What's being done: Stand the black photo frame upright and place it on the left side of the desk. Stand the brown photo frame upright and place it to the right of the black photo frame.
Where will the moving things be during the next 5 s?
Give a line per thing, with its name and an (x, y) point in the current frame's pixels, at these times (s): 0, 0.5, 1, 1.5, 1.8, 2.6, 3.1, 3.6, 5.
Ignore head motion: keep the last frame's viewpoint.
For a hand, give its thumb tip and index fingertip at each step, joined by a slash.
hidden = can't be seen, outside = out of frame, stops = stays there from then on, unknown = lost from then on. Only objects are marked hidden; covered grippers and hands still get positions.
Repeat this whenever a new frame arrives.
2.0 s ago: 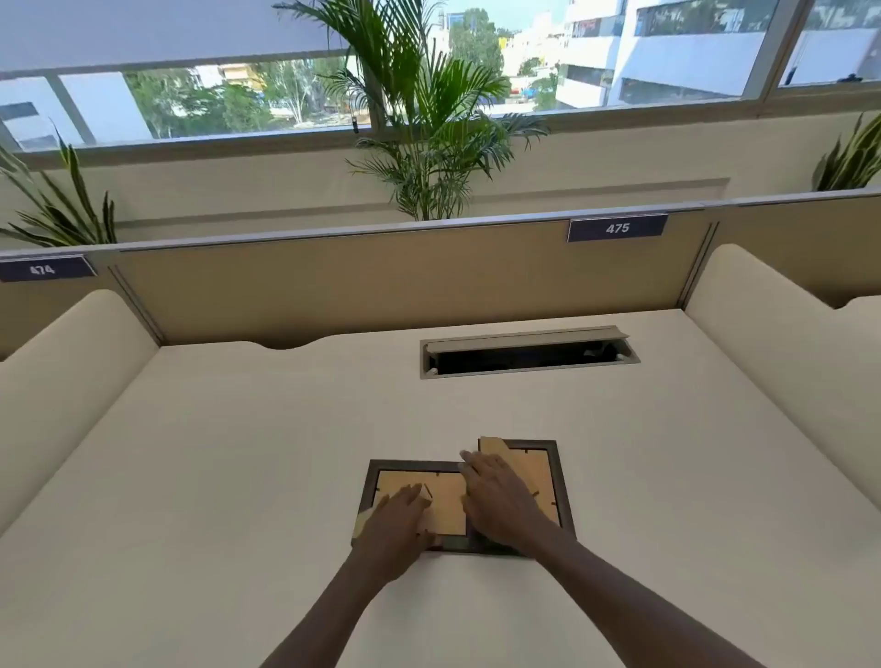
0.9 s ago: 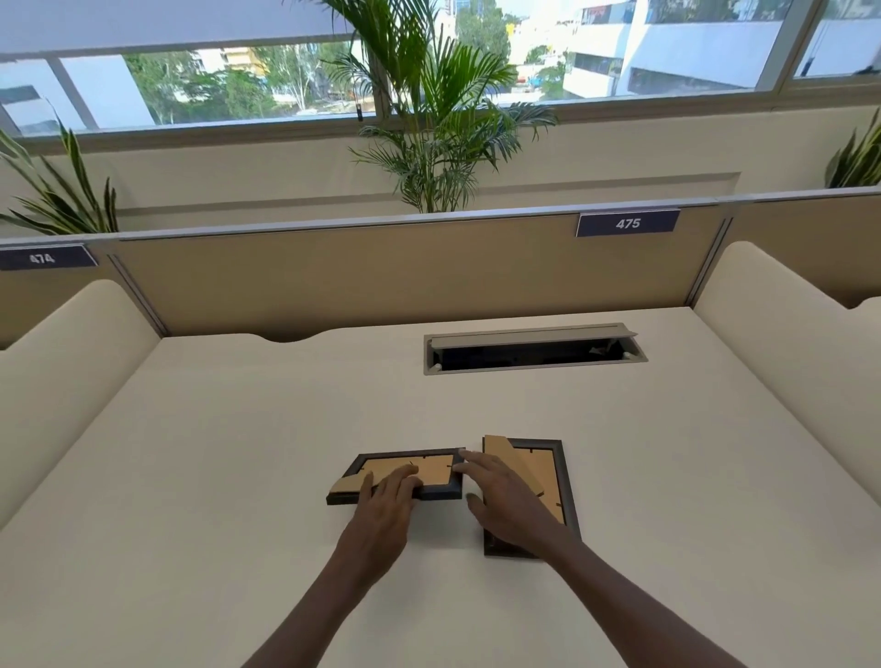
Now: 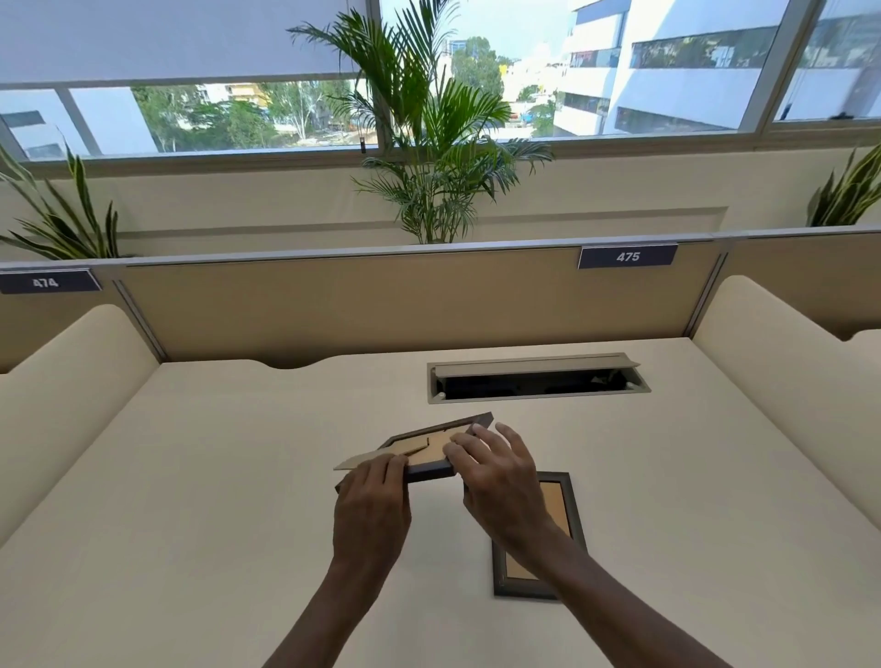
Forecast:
black photo frame: (420, 452) (432, 444) (406, 444) (390, 476) (385, 477) (379, 483) stops
brown photo frame: (541, 530) (541, 530) (541, 530) (541, 530) (541, 530) (541, 530) (541, 530) (534, 529) (551, 493)
left hand: (396, 492)/(398, 469) (409, 472)/(413, 446) (378, 452)/(387, 439) (349, 441)/(379, 453) (338, 438)/(373, 453) (336, 460)/(369, 468) (346, 533)/(323, 559) (476, 571)/(470, 558) (507, 534)/(509, 500)
right hand: (463, 466)/(448, 447) (444, 451)/(431, 429) (443, 421)/(441, 418) (419, 430)/(405, 456) (415, 430)/(408, 468) (418, 439)/(397, 466) (504, 497)/(506, 514) (551, 559)/(568, 543) (609, 500)/(599, 487)

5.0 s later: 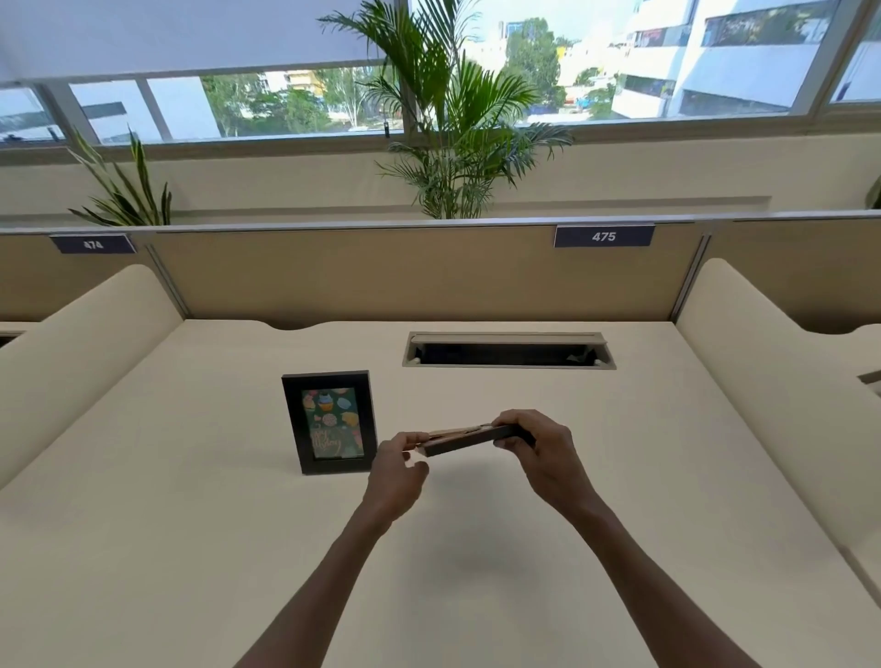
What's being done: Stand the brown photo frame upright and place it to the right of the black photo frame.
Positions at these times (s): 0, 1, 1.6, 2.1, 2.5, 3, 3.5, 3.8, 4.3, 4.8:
brown photo frame: (471, 437) (447, 438) (419, 433) (422, 418) stops
left hand: (419, 463)/(427, 436) (427, 425)/(433, 415) (396, 409)/(401, 403) (374, 455)/(378, 445) (385, 474)/(378, 452) (396, 478)/(381, 454) (398, 476)/(380, 453) (404, 476)/(384, 454) (363, 477)/(351, 458) (296, 442)/(301, 428)
right hand: (506, 439)/(496, 426) (480, 412)/(474, 404) (459, 397)/(437, 412) (448, 385)/(432, 402) (442, 384)/(430, 404) (444, 387)/(429, 403) (442, 388)/(428, 403) (441, 386)/(429, 402) (464, 393)/(458, 406) (462, 446)/(457, 458)

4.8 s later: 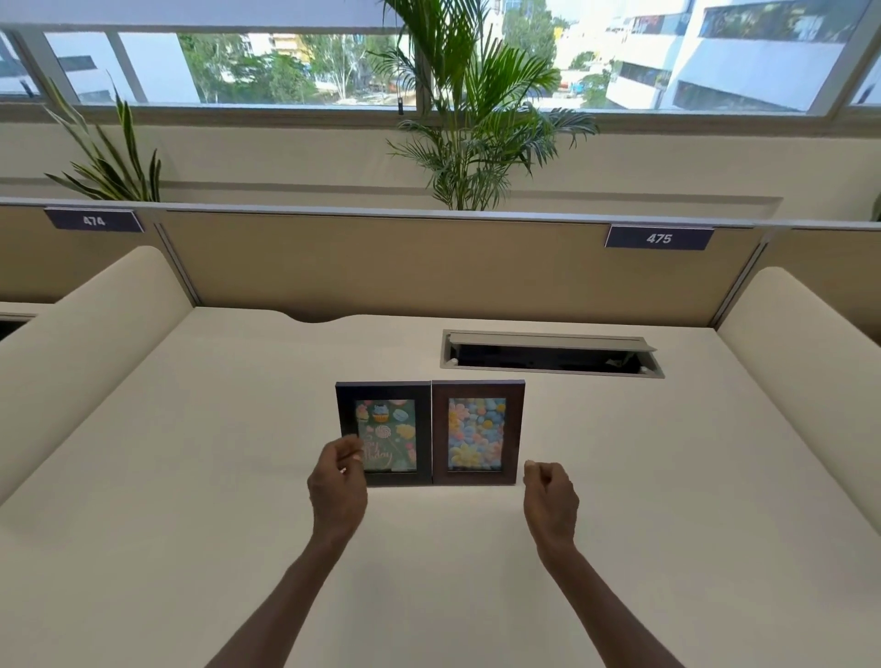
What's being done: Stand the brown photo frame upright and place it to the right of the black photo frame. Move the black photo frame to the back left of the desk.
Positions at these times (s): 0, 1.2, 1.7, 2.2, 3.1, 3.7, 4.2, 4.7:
black photo frame: (385, 434) (387, 433) (364, 417) (312, 365) (206, 367) (188, 363) stops
left hand: (354, 458)/(358, 442) (344, 426)/(349, 414) (317, 408)/(327, 399) (259, 358)/(273, 349) (161, 368)/(169, 356) (144, 367)/(147, 358) stops
right hand: (532, 465)/(527, 477) (419, 383)/(422, 376) (400, 365)/(403, 358) (342, 332)/(343, 354) (238, 317)/(215, 344) (214, 312)/(197, 348) (216, 317)/(200, 349) (215, 323)/(201, 355)

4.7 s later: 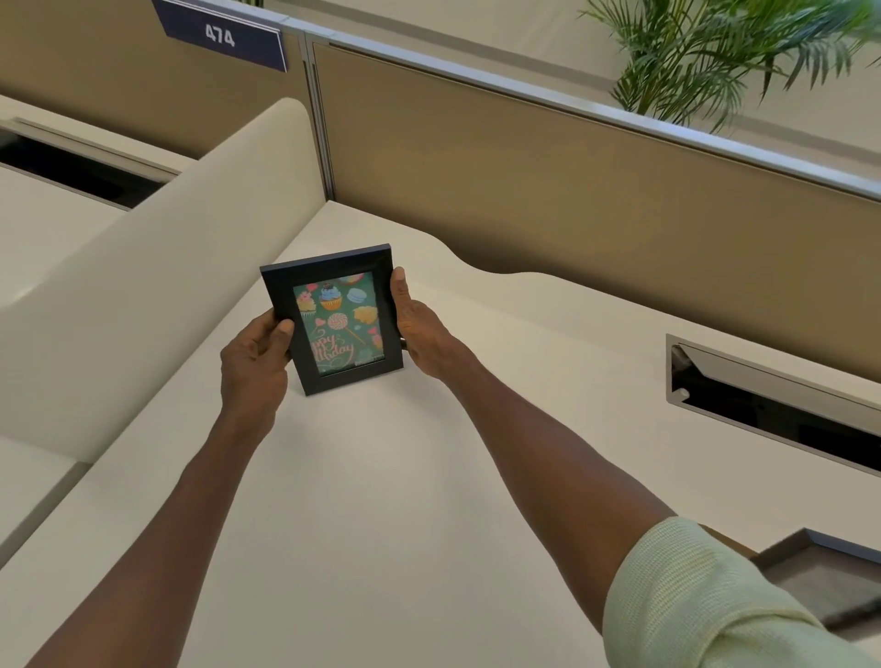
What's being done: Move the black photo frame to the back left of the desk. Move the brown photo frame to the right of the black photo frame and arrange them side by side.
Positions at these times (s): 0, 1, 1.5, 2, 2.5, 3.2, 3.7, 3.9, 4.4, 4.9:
brown photo frame: (819, 585) (819, 585) (819, 585) (805, 601) (775, 584) (591, 396) (482, 330) (463, 319) (456, 309) (444, 304)
left hand: (285, 325)/(287, 306) (365, 402)/(337, 389) (662, 535)/(653, 506) (759, 587)/(750, 555) (720, 560)/(710, 523) (522, 407)/(512, 390) (428, 404)/(419, 380) (432, 401)/(413, 371) (459, 398)/(413, 366) (460, 395)/(408, 365)
right hand: (393, 270)/(360, 308) (494, 384)/(499, 374) (812, 557)/(827, 517) outside/(880, 588) outside/(799, 567) (697, 364)/(611, 372) (549, 282)/(498, 309) (521, 270)/(480, 300) (508, 261)/(474, 286) (494, 260)/(462, 282)

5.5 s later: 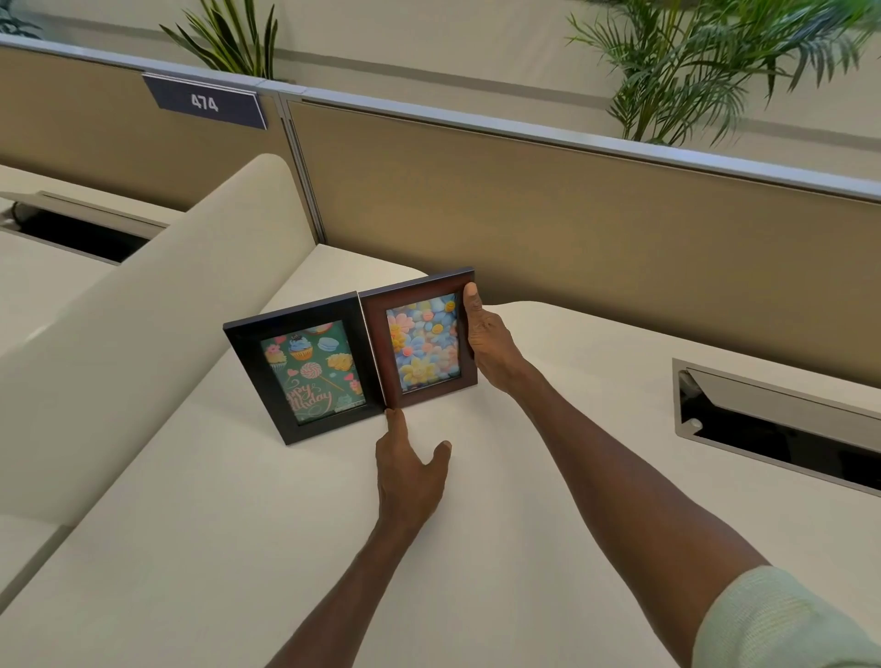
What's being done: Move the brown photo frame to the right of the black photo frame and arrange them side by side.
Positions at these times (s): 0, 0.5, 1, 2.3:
left hand: (446, 441)/(391, 408) (446, 442)/(393, 409) (471, 441)/(401, 401) (470, 445)/(402, 404)

